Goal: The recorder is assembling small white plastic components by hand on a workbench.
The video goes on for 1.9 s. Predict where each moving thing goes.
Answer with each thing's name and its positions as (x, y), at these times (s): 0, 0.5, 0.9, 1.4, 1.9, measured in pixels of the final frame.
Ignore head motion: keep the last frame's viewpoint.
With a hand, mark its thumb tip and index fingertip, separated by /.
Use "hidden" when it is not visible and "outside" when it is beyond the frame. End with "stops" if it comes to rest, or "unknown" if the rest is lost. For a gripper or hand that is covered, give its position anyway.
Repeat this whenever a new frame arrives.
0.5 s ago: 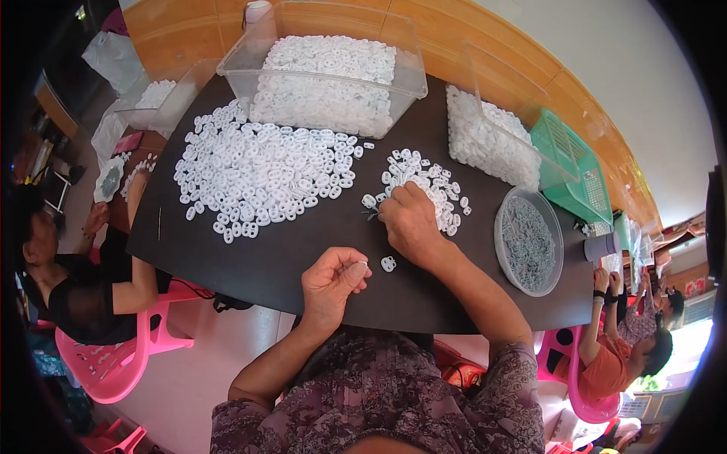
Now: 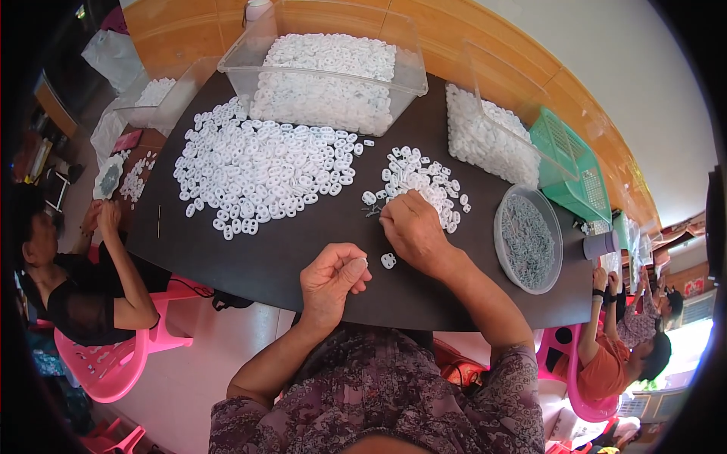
right hand: (388, 219)/(391, 218) (391, 245)/(388, 237) (380, 264)/(380, 252) stops

